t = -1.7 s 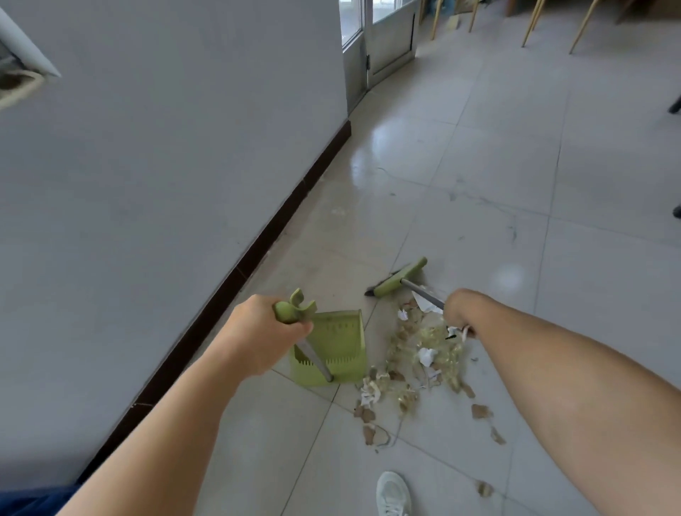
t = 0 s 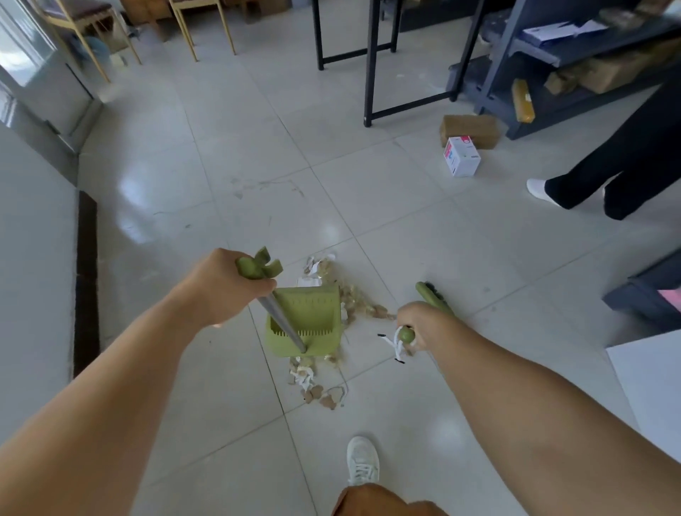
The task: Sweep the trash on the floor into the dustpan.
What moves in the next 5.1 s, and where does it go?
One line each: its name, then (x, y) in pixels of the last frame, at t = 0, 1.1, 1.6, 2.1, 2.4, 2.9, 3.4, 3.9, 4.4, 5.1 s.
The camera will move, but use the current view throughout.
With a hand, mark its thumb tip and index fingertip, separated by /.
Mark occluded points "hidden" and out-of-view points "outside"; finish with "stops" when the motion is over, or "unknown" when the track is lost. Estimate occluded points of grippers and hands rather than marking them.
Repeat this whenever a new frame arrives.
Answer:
green long-handled dustpan: (303, 321) (121, 347) (80, 349) (67, 349) (97, 326) (156, 299) (247, 369) (361, 419) (389, 331) (388, 313)
green broom with metal handle: (428, 303) (269, 383) (222, 327) (193, 274) (171, 233) (188, 237) (260, 285) (287, 349) (335, 259) (326, 221)
pile of paper and tape scraps: (332, 309) (214, 319) (193, 300) (159, 289) (184, 279) (258, 263) (307, 291) (342, 299) (355, 251) (366, 242)
left hand: (269, 281)/(254, 291) (125, 277)/(104, 279) (75, 290)/(54, 288) (63, 283)/(43, 275) (81, 268)/(66, 256) (128, 268)/(111, 271) (195, 336)/(179, 351) (295, 405)/(282, 421) (344, 321)/(338, 337) (343, 295)/(336, 306)
right hand: (399, 319)/(402, 314) (269, 328)/(255, 321) (227, 251)/(225, 249) (191, 201)/(191, 203) (177, 187)/(180, 192) (230, 240)/(223, 243) (309, 251)/(321, 254) (331, 287)/(343, 289) (363, 202)/(373, 207) (384, 178)/(376, 185)

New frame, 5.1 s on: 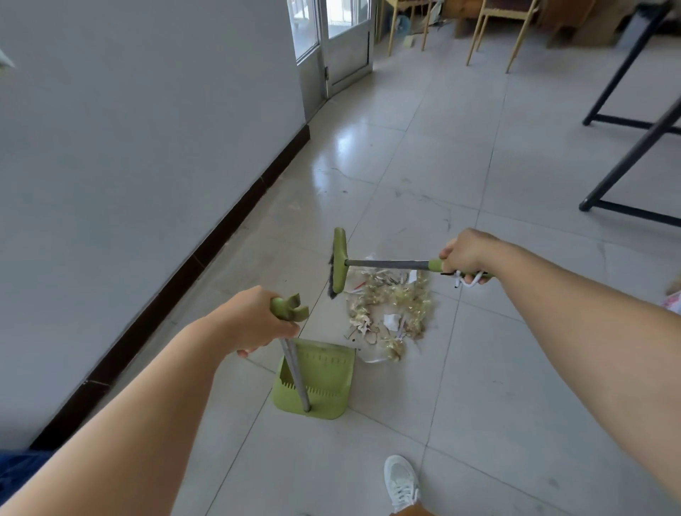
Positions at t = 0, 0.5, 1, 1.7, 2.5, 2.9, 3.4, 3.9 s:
green long-handled dustpan: (314, 378) (284, 352) (305, 293) (287, 311) (307, 279) (271, 283) (257, 292) (256, 300)
green broom with metal handle: (370, 264) (376, 245) (375, 229) (396, 248) (392, 253) (333, 272) (277, 292) (287, 280)
pile of paper and tape scraps: (389, 309) (367, 300) (370, 267) (359, 288) (361, 267) (324, 282) (286, 292) (273, 292)
left hand: (293, 329)/(282, 332) (271, 304)/(255, 302) (288, 261)/(281, 260) (276, 277)/(270, 274) (301, 248)/(300, 248) (275, 254)/(276, 250) (267, 264)/(265, 261) (261, 269)/(259, 268)
right hand: (455, 269)/(448, 269) (439, 291)/(438, 293) (421, 251)/(421, 254) (447, 299)/(443, 297) (378, 297)/(379, 297) (333, 338)/(339, 343) (274, 364)/(269, 361) (303, 340)/(314, 347)

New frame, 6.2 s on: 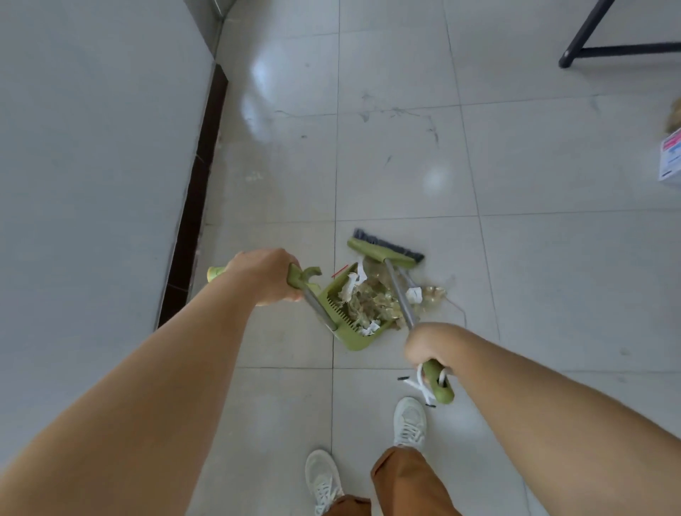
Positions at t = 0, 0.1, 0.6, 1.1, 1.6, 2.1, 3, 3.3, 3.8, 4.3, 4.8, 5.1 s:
green long-handled dustpan: (346, 317) (344, 325) (312, 373) (292, 416) (297, 421) (288, 424) (243, 462) (241, 458) (268, 421) (298, 399) (302, 408) (296, 414)
green broom with metal handle: (394, 277) (374, 303) (335, 374) (407, 352) (401, 388) (305, 423) (331, 472) (289, 453) (341, 300) (375, 323) (418, 340) (350, 365)
pile of paper and tape scraps: (375, 300) (375, 312) (346, 375) (322, 413) (331, 403) (301, 443) (259, 455) (217, 479) (287, 385) (324, 363) (326, 378) (310, 388)
left hand: (304, 293)/(298, 280) (305, 296)/(299, 282) (292, 336)/(274, 327) (254, 376)/(242, 360) (260, 390)/(248, 375) (256, 392)/(246, 377) (202, 416)/(200, 394) (201, 415)/(196, 396) (214, 410)/(201, 400) (223, 407)/(220, 398) (233, 414)/(224, 406) (234, 408)/(224, 405)
right hand: (410, 351)/(408, 355) (396, 390)/(396, 394) (380, 473)/(382, 477) (475, 465)/(472, 474) (398, 452)/(396, 464) outside (325, 445)/(311, 460) (301, 473)/(312, 445) (400, 368)/(397, 373) (459, 368)/(445, 354) (434, 401)/(436, 398) (351, 435)/(348, 449)

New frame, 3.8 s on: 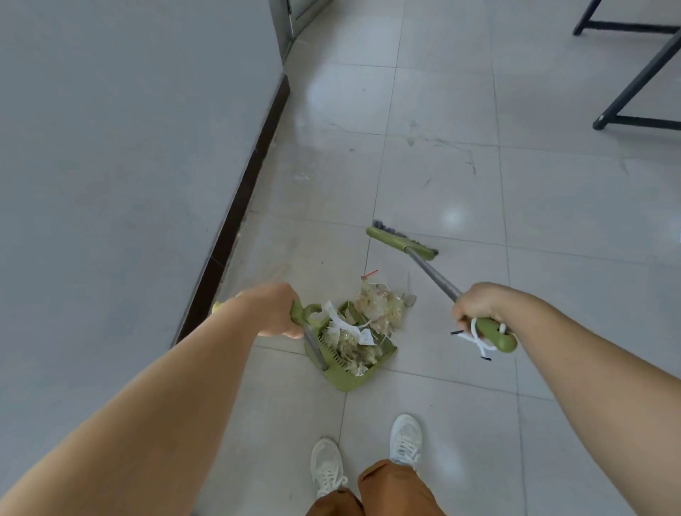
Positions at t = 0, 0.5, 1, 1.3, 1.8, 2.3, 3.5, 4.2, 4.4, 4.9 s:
green long-handled dustpan: (344, 354) (368, 343) (373, 349) (368, 353) (352, 370) (352, 381) (352, 354) (352, 367) (352, 363) (345, 379)
green broom with metal handle: (421, 262) (436, 295) (481, 306) (417, 321) (367, 380) (385, 376) (390, 279) (431, 301) (427, 312) (362, 369)
pile of paper and tape scraps: (362, 328) (386, 323) (394, 329) (380, 335) (358, 368) (357, 375) (357, 340) (359, 354) (359, 351) (349, 371)
left hand: (300, 336)/(289, 328) (306, 337)/(303, 330) (314, 343)/(311, 333) (315, 339)/(310, 332) (319, 340)/(310, 327) (314, 352)/(308, 337) (311, 344)/(310, 328) (310, 353)/(306, 340) (310, 351)/(307, 339) (311, 358)/(308, 349)
right hand: (466, 325)/(465, 326) (513, 337)/(496, 329) (489, 360)/(494, 355) (410, 382)/(412, 387) (412, 497)/(402, 510) (436, 439)/(451, 464) (465, 306)/(469, 304) (493, 349)/(500, 359) (463, 345)/(459, 355) (392, 436)/(393, 446)

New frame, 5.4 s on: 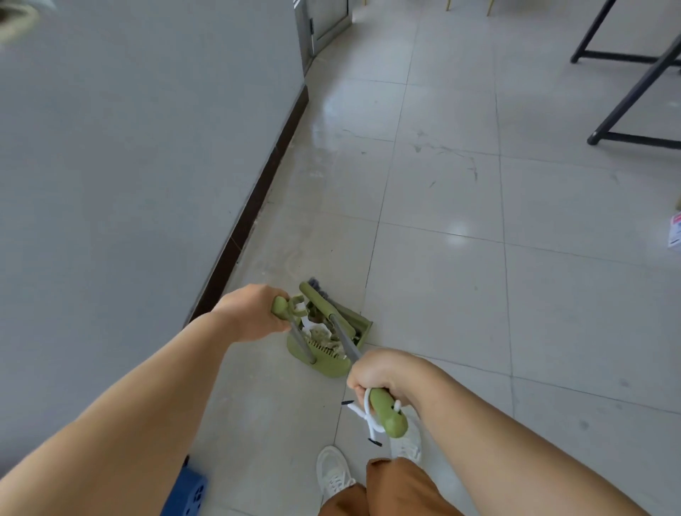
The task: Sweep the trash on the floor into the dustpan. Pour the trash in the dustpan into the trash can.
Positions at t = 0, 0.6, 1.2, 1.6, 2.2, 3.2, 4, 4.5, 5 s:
green long-handled dustpan: (323, 343) (343, 364) (333, 354) (315, 362) (309, 365) (363, 274) (451, 77) outside outside
green broom with metal handle: (340, 332) (382, 322) (366, 308) (351, 298) (339, 348) (389, 242) (479, 41) outside outside
pile of paper and tape scraps: (325, 333) (348, 348) (335, 344) (321, 348) (315, 356) (376, 268) (461, 73) outside outside
left hand: (289, 324)/(288, 317) (304, 353)/(298, 348) (289, 351)/(286, 342) (284, 352)/(283, 347) (285, 347)/(284, 343) (346, 228)/(343, 225) (442, 31)/(442, 28) outside outside
right hand: (368, 390)/(365, 394) (442, 370)/(451, 372) (404, 359)/(405, 359) (420, 337)/(426, 338) (385, 404)/(385, 407) (411, 246)/(416, 245) (493, 36)/(498, 32) outside outside

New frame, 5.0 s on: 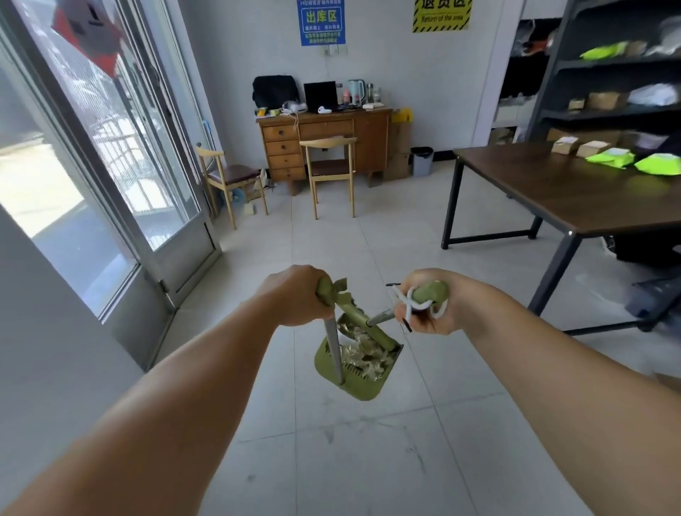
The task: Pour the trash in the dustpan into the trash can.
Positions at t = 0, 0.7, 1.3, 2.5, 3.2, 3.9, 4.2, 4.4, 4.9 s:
green long-handled dustpan: (353, 362) (346, 210) (377, 156) (405, 117) (420, 109) (442, 91) (442, 88) (441, 85) (444, 93)
green broom with metal handle: (377, 319) (360, 186) (387, 140) (413, 107) (429, 102) (449, 85) (449, 82) (449, 81) (451, 90)
pile of paper and tape scraps: (364, 353) (351, 206) (380, 153) (408, 115) (422, 107) (443, 89) (443, 87) (442, 84) hidden
left hand: (333, 309)/(329, 301) (342, 181)/(340, 177) (374, 138)/(372, 135) (406, 105)/(405, 103) (423, 98)/(422, 97) (444, 80)/(445, 78) (444, 77)/(445, 76) (444, 75)/(445, 75) (442, 90)/(443, 94)
right hand: (399, 301)/(397, 314) (375, 174)/(371, 176) (399, 136)/(397, 134) (421, 105)/(420, 104) (437, 100)/(436, 98) (455, 85)/(455, 83) (454, 83)/(456, 81) (453, 82)/(456, 79) (456, 90)/(459, 87)

